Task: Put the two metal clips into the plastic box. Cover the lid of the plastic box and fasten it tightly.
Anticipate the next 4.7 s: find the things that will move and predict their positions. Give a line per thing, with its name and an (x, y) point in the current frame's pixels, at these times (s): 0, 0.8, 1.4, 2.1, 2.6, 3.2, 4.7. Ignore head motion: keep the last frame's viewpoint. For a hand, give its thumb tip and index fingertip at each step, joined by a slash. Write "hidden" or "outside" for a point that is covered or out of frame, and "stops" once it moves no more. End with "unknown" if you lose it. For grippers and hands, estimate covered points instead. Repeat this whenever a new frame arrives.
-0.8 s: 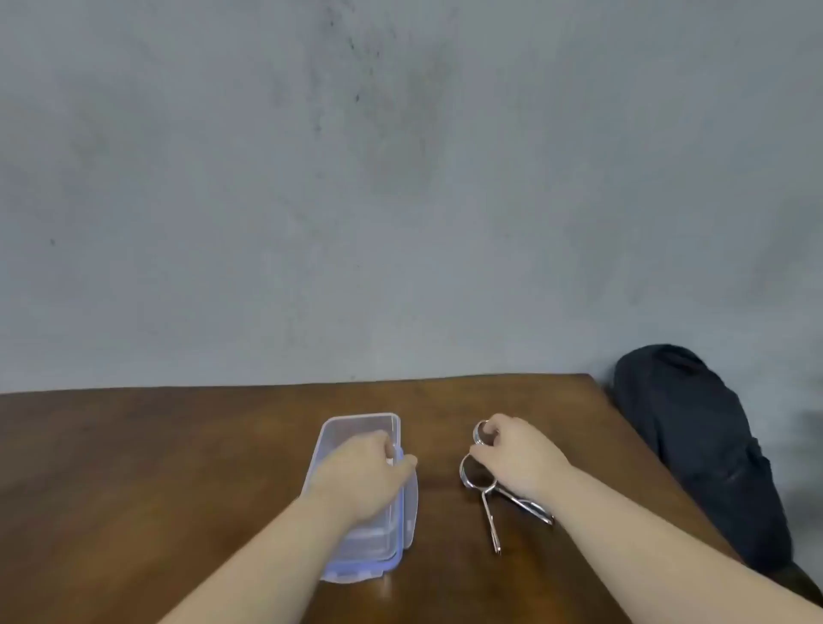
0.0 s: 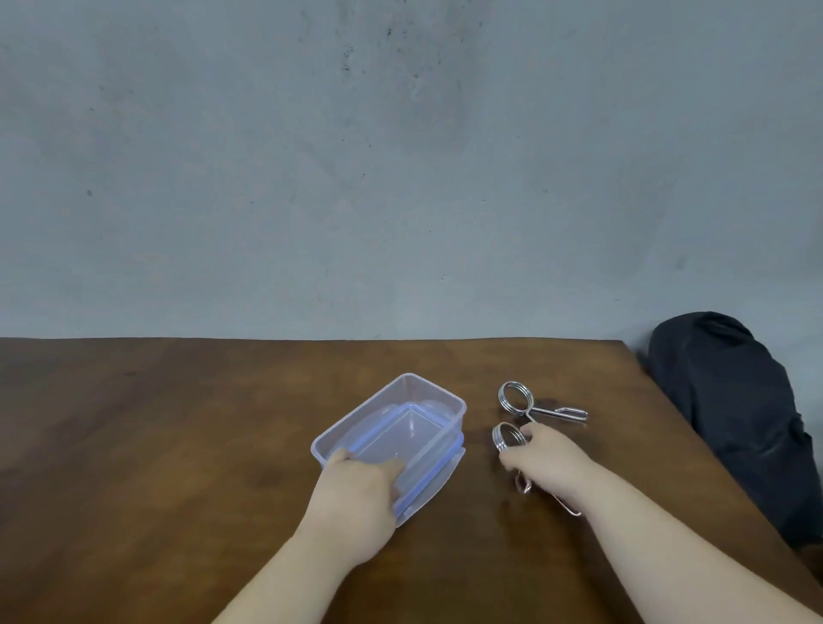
clear plastic box: (390, 437) (439, 490) (432, 484) (446, 476) (448, 466) (450, 461) (453, 461)
clear lid with blue rim: (401, 463) (445, 517) (440, 510) (452, 498) (454, 485) stops
metal spring clip: (525, 459) (423, 491) (421, 468) stops
metal spring clip: (535, 410) (535, 410) (535, 410) (527, 408) (543, 400) (438, 454) (484, 438)
left hand: (380, 481)/(396, 481) (375, 524)/(398, 501) (404, 524)/(390, 445) (412, 528)/(406, 445) (422, 519)/(407, 447) (424, 508)/(408, 448) (420, 538)/(413, 452)
right hand: (507, 460)/(516, 457) (428, 497)/(412, 472) (397, 471)/(390, 443) (506, 414)/(519, 375) (527, 401)/(522, 388) (445, 459)/(430, 432) (454, 502)/(476, 498)

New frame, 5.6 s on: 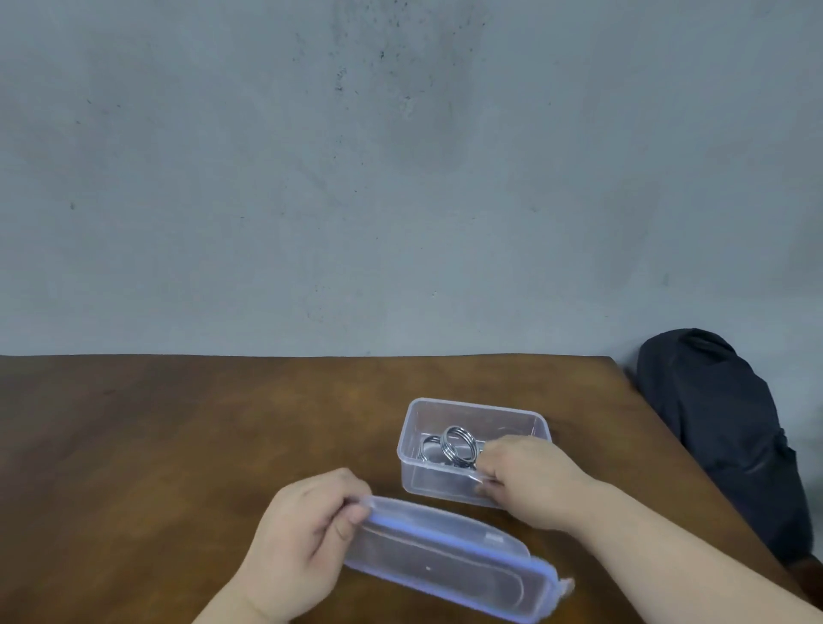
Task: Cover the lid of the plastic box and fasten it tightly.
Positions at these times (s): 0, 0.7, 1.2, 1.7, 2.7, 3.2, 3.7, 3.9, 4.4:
clear plastic box: (471, 450) (477, 461) (477, 461) (477, 461) (480, 465) (480, 465) (479, 472) stops
clear lid with blue rim: (447, 557) (476, 439) (473, 448) (471, 445) (478, 453) stops
left hand: (363, 486)/(367, 508) (425, 368)/(425, 389) (409, 416)/(418, 422) (408, 409)/(419, 417) (414, 429)/(418, 400) (455, 502)/(441, 402) (448, 504)/(456, 408) (452, 504)/(457, 399) (466, 490)/(449, 406)
right hand: (478, 485)/(501, 486) (542, 394)/(551, 424) (538, 415)/(544, 427) (534, 410)/(539, 419) (528, 422)/(514, 400) (504, 493)/(492, 403) (512, 506)/(479, 415) (508, 506)/(478, 414) (507, 495)/(494, 409)

